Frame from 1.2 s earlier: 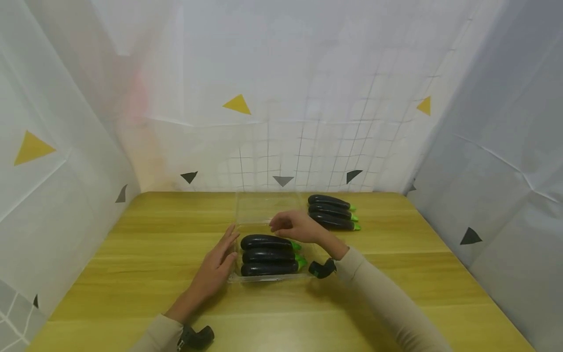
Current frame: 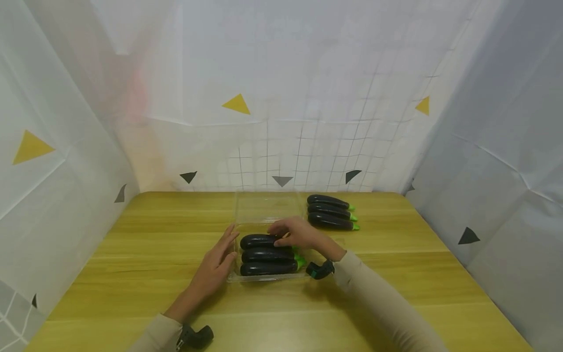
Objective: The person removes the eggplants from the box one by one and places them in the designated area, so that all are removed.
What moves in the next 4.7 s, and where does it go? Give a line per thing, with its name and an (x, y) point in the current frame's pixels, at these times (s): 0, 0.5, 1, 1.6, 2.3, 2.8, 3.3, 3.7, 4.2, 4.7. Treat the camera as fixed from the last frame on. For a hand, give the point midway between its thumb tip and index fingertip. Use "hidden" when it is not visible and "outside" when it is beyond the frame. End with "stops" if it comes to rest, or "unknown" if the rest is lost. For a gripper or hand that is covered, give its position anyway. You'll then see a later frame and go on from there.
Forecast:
dark purple eggplant: (267, 241) (267, 240) (267, 237) (267, 232) (272, 226) (278, 224) (283, 222) (289, 219) (295, 218) (304, 216)
right hand: (277, 239) (277, 240) (277, 236) (277, 231) (282, 224) (288, 222) (295, 220) (300, 218) (307, 217) (315, 216)

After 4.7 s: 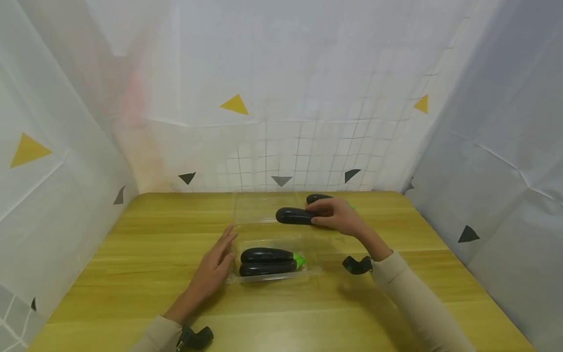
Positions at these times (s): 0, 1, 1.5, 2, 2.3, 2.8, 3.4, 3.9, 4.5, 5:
dark purple eggplant: (303, 216) (320, 218) (328, 222) (333, 223) (335, 224) (336, 231) stops
right hand: (314, 216) (332, 218) (338, 221) (343, 222) (345, 224) (346, 229) (346, 228) (346, 226) stops

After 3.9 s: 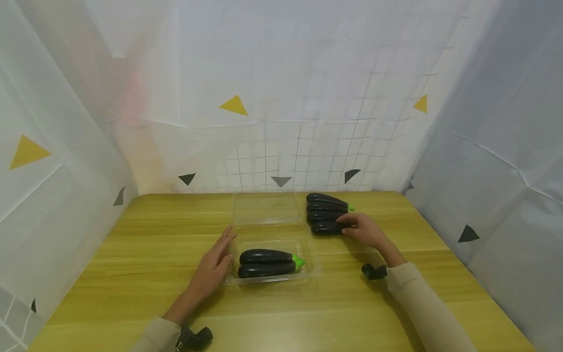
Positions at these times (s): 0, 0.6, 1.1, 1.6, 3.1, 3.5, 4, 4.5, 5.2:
right hand: (346, 226) (344, 226) (343, 224) (332, 218) (293, 219) (285, 224) (276, 228) (273, 233) (273, 242)

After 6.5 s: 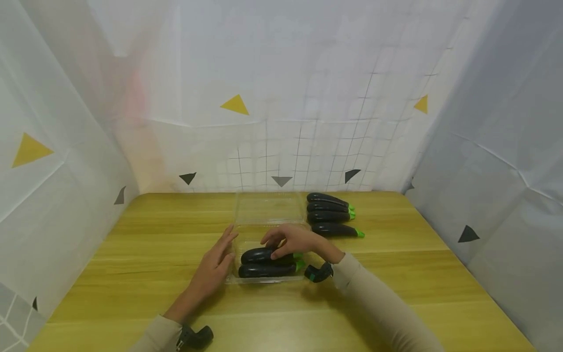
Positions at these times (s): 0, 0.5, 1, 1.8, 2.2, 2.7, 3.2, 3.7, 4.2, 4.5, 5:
dark purple eggplant: (268, 255) (268, 253) (270, 244) (272, 238) (276, 236) (284, 230) (291, 229) (298, 229) (308, 229) (313, 229) (321, 231)
right hand: (271, 251) (271, 249) (273, 242) (275, 236) (281, 234) (290, 229) (297, 229) (304, 229) (313, 229) (318, 229) (326, 232)

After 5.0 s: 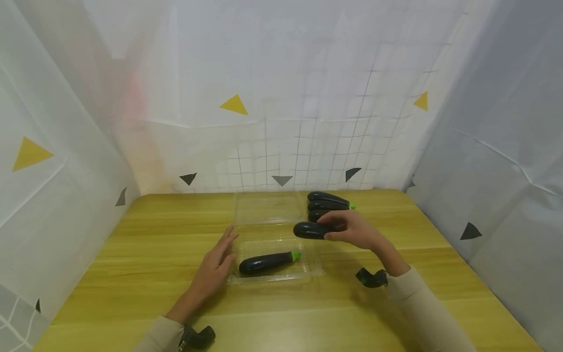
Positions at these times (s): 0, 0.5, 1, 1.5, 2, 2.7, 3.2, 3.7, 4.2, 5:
dark purple eggplant: (321, 231) (330, 232) (337, 231) (339, 231) (339, 233) (341, 239) stops
right hand: (327, 231) (335, 231) (343, 231) (346, 232) (346, 236) (346, 239) (347, 238) (347, 232) (345, 224) (326, 220)

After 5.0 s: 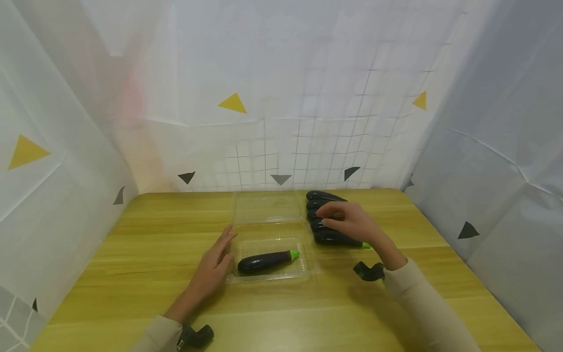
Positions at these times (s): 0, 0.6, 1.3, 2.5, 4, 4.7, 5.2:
dark purple eggplant: (266, 261) (266, 261) (266, 261) (266, 261) (266, 256) (264, 248) (266, 246)
right hand: (325, 219) (306, 219) (288, 226) (268, 245) (267, 254) (266, 246) (269, 244)

